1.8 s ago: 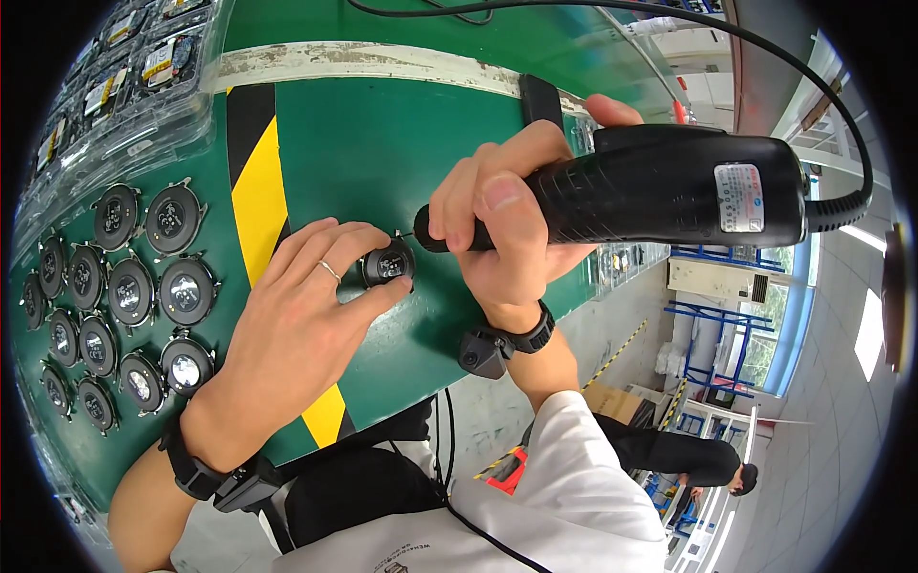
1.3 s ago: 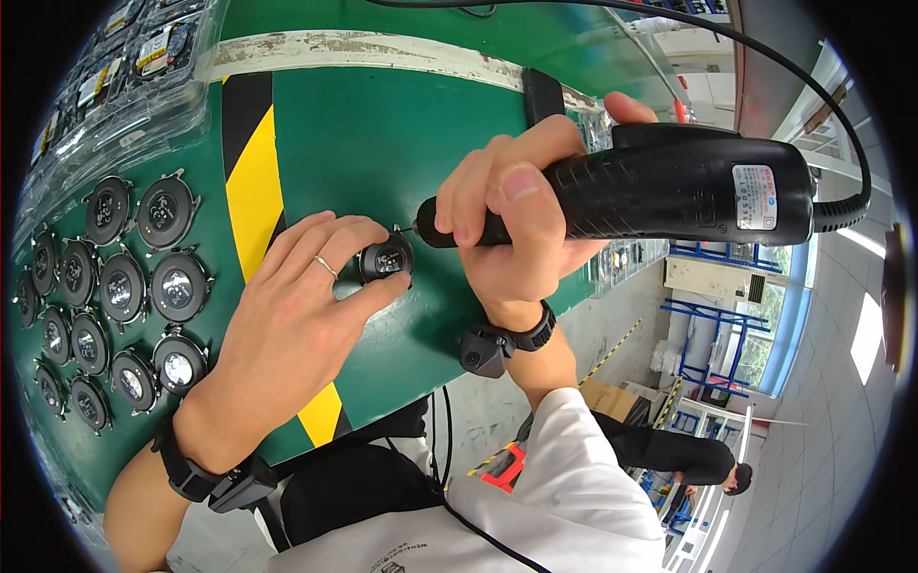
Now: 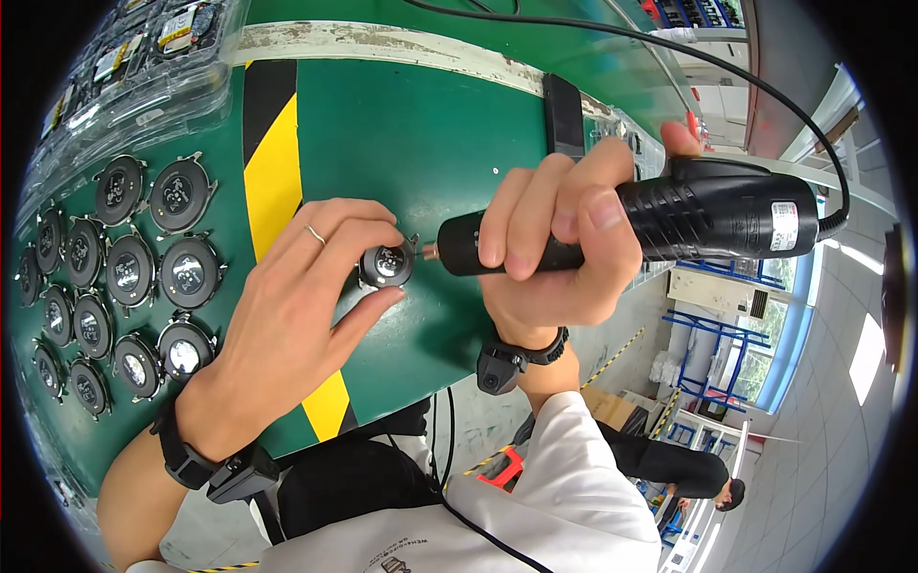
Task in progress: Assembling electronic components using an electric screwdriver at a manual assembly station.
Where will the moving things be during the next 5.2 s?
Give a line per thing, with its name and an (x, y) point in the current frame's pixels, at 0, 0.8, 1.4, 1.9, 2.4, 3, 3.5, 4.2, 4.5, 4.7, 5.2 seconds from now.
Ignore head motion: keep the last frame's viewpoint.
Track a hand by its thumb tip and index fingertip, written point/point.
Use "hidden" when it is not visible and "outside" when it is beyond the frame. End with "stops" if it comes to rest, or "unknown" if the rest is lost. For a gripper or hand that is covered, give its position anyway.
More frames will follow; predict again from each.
black electric screwdriver: (638, 222) (632, 202) (639, 219) (639, 218) (641, 218) (644, 205) (638, 196) (639, 224) (641, 224) (643, 234) (642, 225)
left hand: (376, 290)/(376, 271) (367, 287)/(379, 241) (371, 303)/(388, 273) (372, 302)/(388, 272) (371, 304)/(391, 273) (375, 302)/(408, 250) (372, 310)/(405, 290) unknown
right hand: (605, 204)/(685, 97) (579, 171)/(648, 89) (557, 198)/(638, 92) (540, 194)/(624, 97) (541, 193)/(627, 106) (615, 172)/(665, 94) (614, 159)/(649, 97) (540, 202)/(629, 95) (519, 197)/(608, 103) (504, 200)/(597, 123) (571, 200)/(655, 100)

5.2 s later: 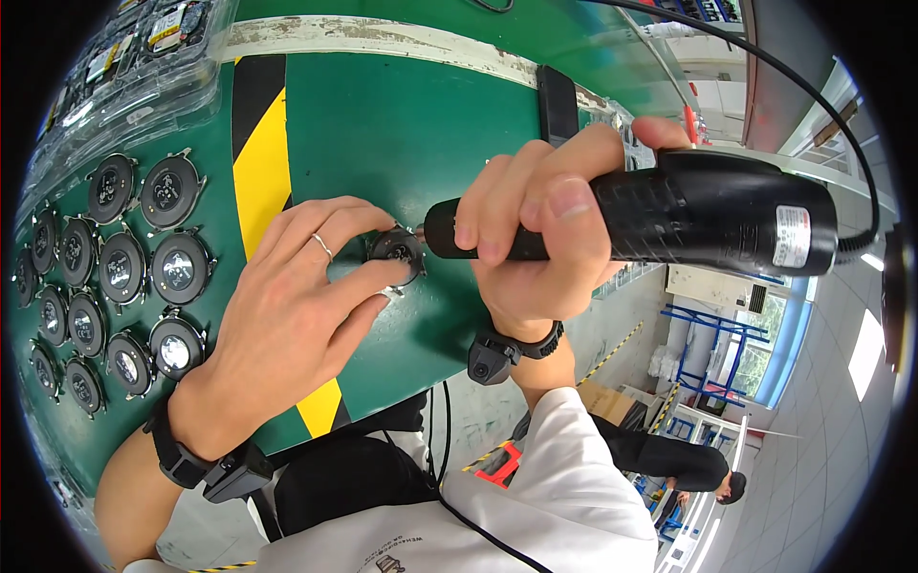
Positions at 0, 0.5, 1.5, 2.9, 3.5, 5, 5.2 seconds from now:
black electric screwdriver: (634, 213) (635, 195) (621, 226) (619, 221) (626, 222) (404, 132) (404, 132)
round black smartwatch body: (394, 256) (396, 261) (404, 261) (401, 261) (406, 256) (435, 265) (435, 296)
silver watch case ring: hidden hidden hidden hidden hidden (436, 264) (435, 295)
left hand: (363, 299)/(393, 273) (368, 286)/(396, 222) (382, 311)/(405, 277) (372, 314)/(402, 277) (376, 312)/(407, 275) (404, 324)/(418, 295) (399, 319)/(418, 284)
right hand: (560, 188)/(646, 85) (586, 163)/(651, 82) (518, 203)/(606, 90) (501, 185)/(600, 80) (531, 192)/(619, 93) (439, 276)/(411, 234) (457, 285)/(410, 247)

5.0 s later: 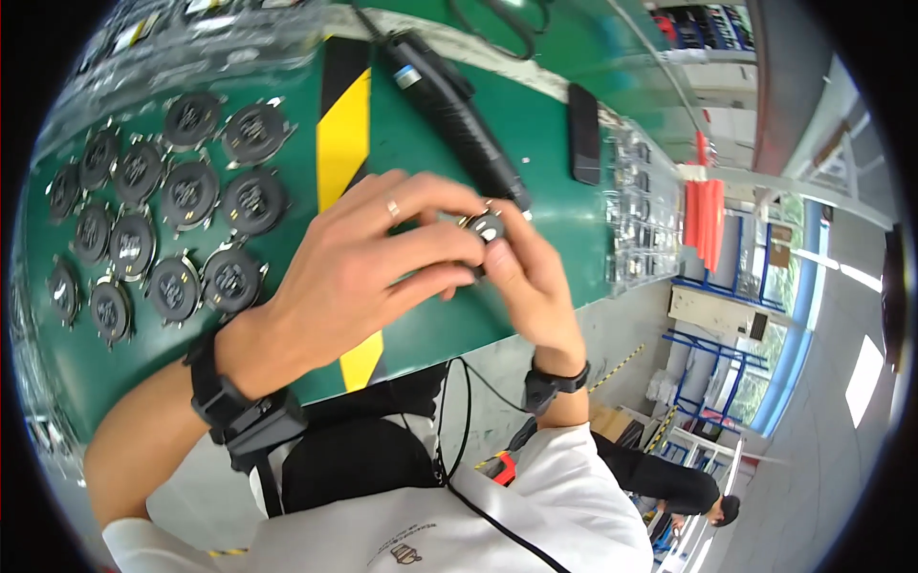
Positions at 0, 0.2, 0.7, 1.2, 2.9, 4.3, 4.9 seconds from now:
round black smartwatch body: (483, 229) (480, 254) (502, 297) (529, 296) (465, 272) hidden hidden
silver watch case ring: (483, 229) (485, 253) (502, 296) (528, 295) (469, 275) hidden hidden
left hand: (452, 277)/(473, 246) (446, 274)/(472, 238) (428, 259)/(460, 252) (420, 278)/(430, 279) (448, 273)/(438, 260) (501, 211)/(492, 207) (490, 175)/(475, 153)
right hand: (484, 241)/(459, 207) (502, 246)/(462, 213) (496, 299)/(485, 304) (515, 296)/(523, 307) (462, 271)/(463, 247) unknown

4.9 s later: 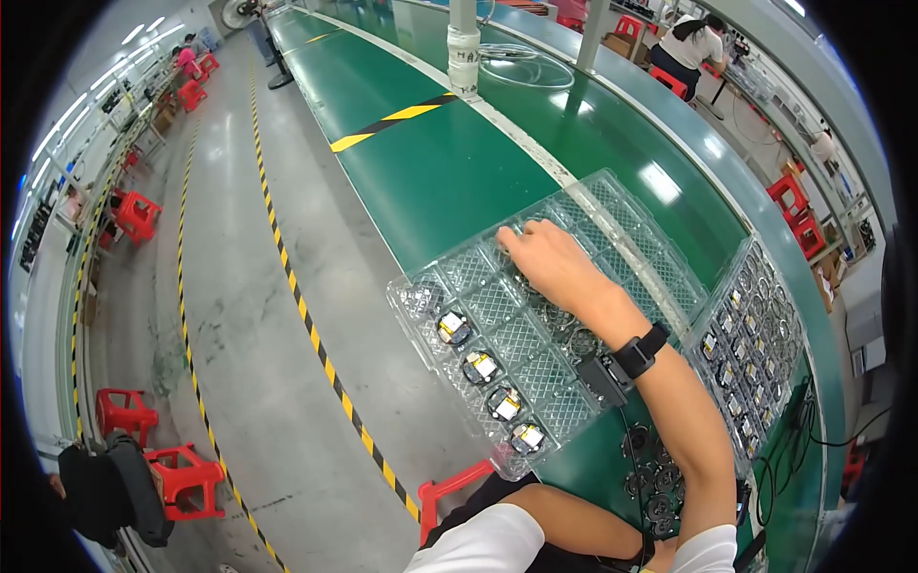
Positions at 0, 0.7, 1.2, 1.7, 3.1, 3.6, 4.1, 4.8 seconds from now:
black electric screwdriver: (732, 522) (732, 522) (732, 522) (732, 522) (732, 522) (732, 522) (732, 522) (784, 527)
round black smartwatch body: hidden hidden hidden (531, 241) (441, 296) (422, 286) stops
round black smartwatch body: (709, 488) (709, 488) (709, 488) (709, 488) (709, 488) (709, 488) (709, 488) (689, 506)
right hand: (525, 260)/(515, 253) (490, 282)/(465, 270) (520, 249)/(506, 236) (516, 228)/(505, 242) (458, 294)/(456, 278) (503, 277)/(493, 252) (763, 506)/(769, 495) (784, 530)/(779, 509)

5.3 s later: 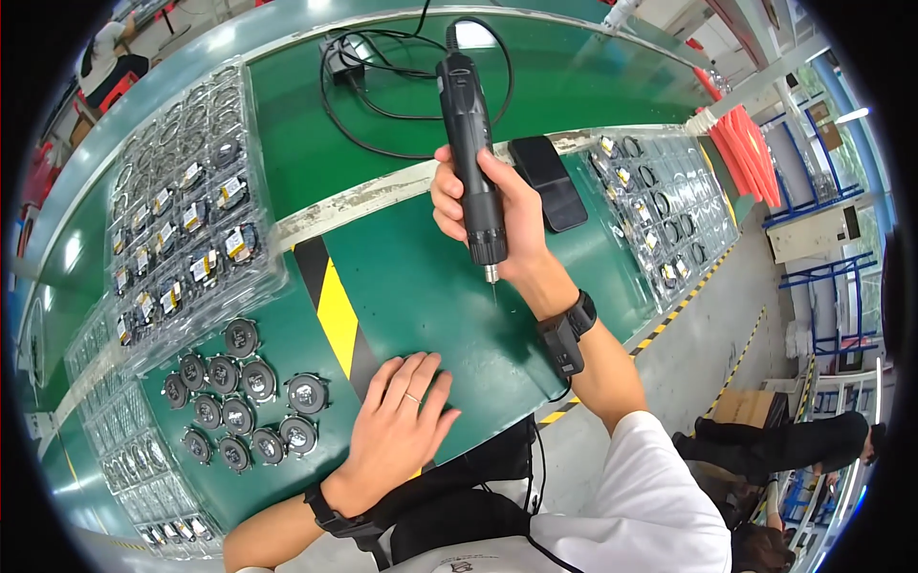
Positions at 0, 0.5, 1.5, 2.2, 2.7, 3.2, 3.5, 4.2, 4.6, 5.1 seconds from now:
black electric screwdriver: (472, 165) (463, 171) (512, 224) (503, 244) (501, 245) (483, 257) (472, 263) (485, 260) (478, 264) (464, 279)
left hand: (452, 417)/(446, 380) (413, 339)/(396, 289) (409, 371)/(433, 341) stops
right hand: (486, 147)/(438, 153) (465, 159)/(425, 164) (449, 247)/(528, 136) (429, 264)/(448, 215) (435, 263)/(469, 176) (437, 267)/(484, 167) (432, 267)/(456, 190) (442, 260)/(541, 133) (436, 266)/(534, 135) (451, 264)/(521, 144)

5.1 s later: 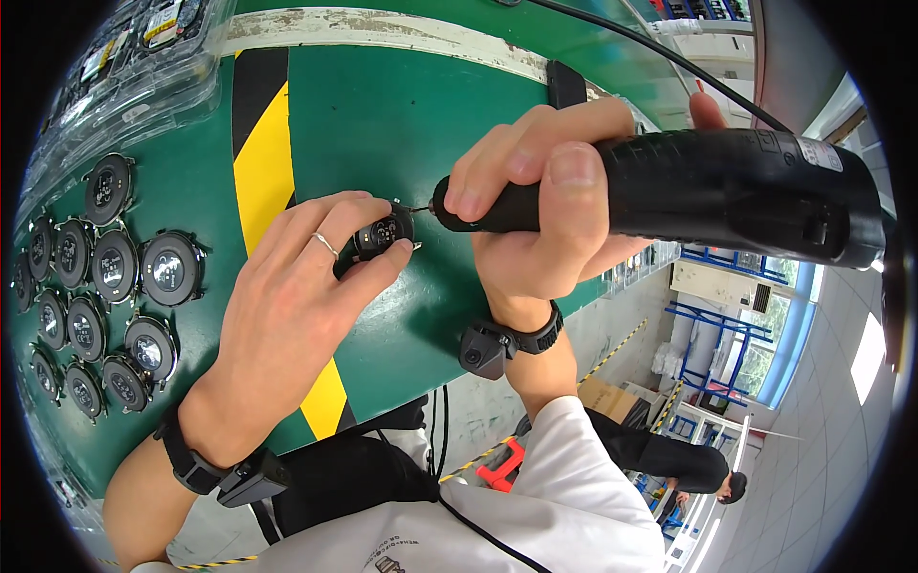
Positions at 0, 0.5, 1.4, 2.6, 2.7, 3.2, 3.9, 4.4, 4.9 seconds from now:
black electric screwdriver: (657, 186) (664, 200) (654, 180) (657, 208) (660, 212) (658, 208) (647, 199) stops
left hand: (346, 283)/(388, 248) (363, 269)/(398, 192) (359, 275)/(378, 236) (375, 301)/(413, 254) (377, 304)/(405, 249) (354, 274)/(381, 227) (352, 272)/(378, 228) (351, 272)/(377, 227) (365, 285)/(393, 239)
right hand: (578, 146)/(701, 75) (642, 172)/(736, 101) (550, 153)/(668, 79) (620, 180)/(716, 97) (625, 183)/(719, 100) (527, 191)/(642, 80) (552, 180)/(692, 76) (511, 185)/(619, 81) (628, 189)/(702, 79)

